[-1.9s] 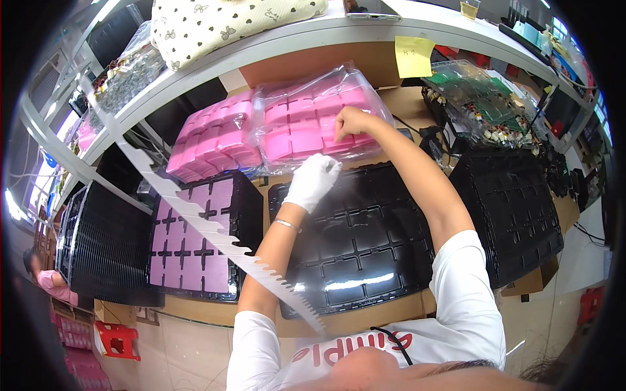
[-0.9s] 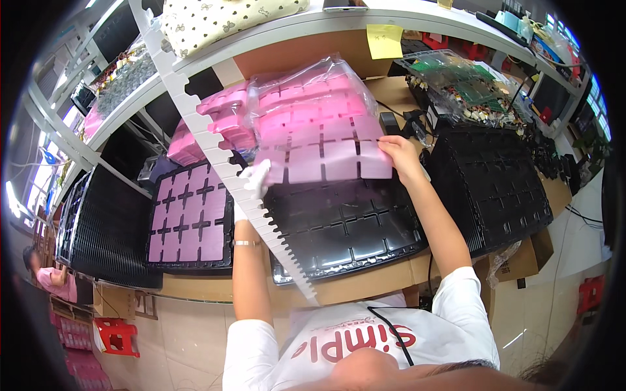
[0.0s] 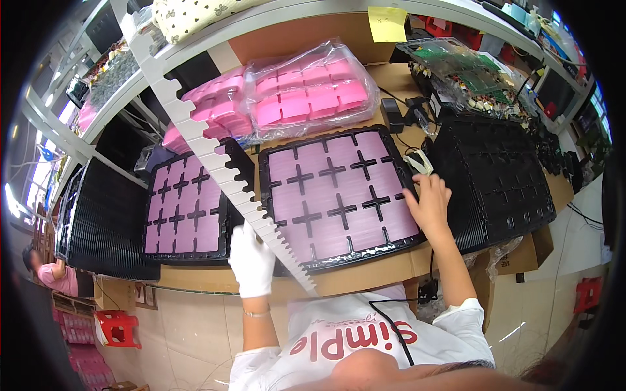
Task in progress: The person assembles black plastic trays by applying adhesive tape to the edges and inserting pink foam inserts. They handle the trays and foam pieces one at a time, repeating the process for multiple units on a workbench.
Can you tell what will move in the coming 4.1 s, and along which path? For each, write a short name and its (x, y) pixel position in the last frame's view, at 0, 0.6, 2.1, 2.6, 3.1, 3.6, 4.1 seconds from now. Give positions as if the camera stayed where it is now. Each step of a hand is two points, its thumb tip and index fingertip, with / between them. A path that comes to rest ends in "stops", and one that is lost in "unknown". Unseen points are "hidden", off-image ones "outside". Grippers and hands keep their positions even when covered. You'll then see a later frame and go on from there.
pink foam sheet: (336, 194) (337, 191) (187, 191) (180, 204) stops
black plastic tray: (338, 197) (338, 197) (187, 195) (182, 206) stops
long white strip of adhesive tabs: (221, 171) (221, 171) (221, 171) (221, 171) (221, 171) (223, 200) (232, 186)
left hand: (268, 226)/(256, 216) (290, 166)/(277, 155) (134, 235)/(130, 231) (225, 237)/(215, 213) (242, 236)/(229, 214) (275, 242)/(282, 243) (276, 235)/(278, 233)
right hand: (407, 189)/(414, 177) (369, 148)/(373, 137) (426, 229)/(422, 203) (405, 230)/(401, 204) (382, 239)/(372, 223) (312, 269)/(310, 264) (301, 253)/(299, 249)

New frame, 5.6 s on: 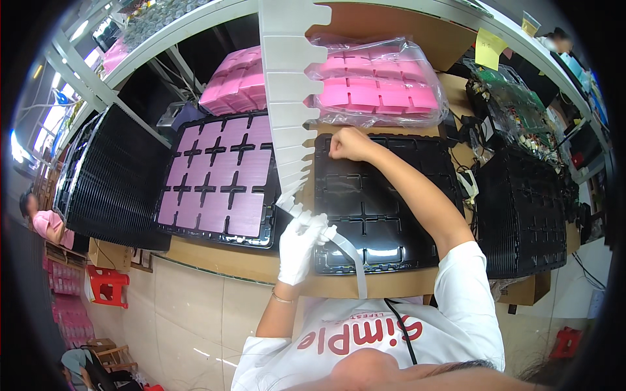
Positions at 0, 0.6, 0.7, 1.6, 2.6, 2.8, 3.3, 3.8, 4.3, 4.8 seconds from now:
long white strip of adhesive tabs: (291, 161) (290, 176) (293, 177) (283, 149) (302, 186) (285, 197) (265, 193) (288, 198) stops
left hand: (320, 217)/(320, 218) (337, 224)/(336, 221) (339, 225)/(338, 221) (341, 228)/(339, 221) (341, 238)/(341, 234) (329, 246)/(331, 240) (301, 254)/(299, 243) (310, 255)/(309, 246) stops
right hand: (334, 152)/(335, 150) (352, 240)/(354, 235) (354, 242)/(356, 237) (428, 149)/(432, 148) (355, 243)/(353, 240) (345, 256)/(347, 251) (333, 250)/(337, 245) (333, 249)/(339, 243) (339, 255)/(342, 251) (334, 248)/(338, 242)

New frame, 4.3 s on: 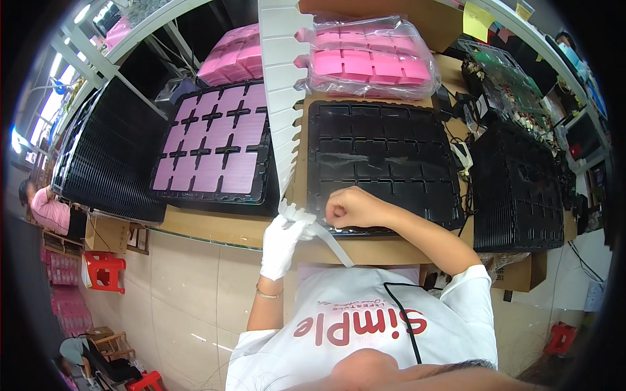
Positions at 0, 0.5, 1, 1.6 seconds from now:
long white strip of adhesive tabs: (283, 147) (280, 148) (282, 146) (299, 134)
left hand: (303, 220)/(301, 210) (302, 220)/(301, 210) (303, 220)/(299, 207) (366, 210)/(365, 206)
right hand: (332, 219)/(335, 214) (327, 213)/(331, 206) (344, 207)/(345, 208) (379, 226)/(382, 222)

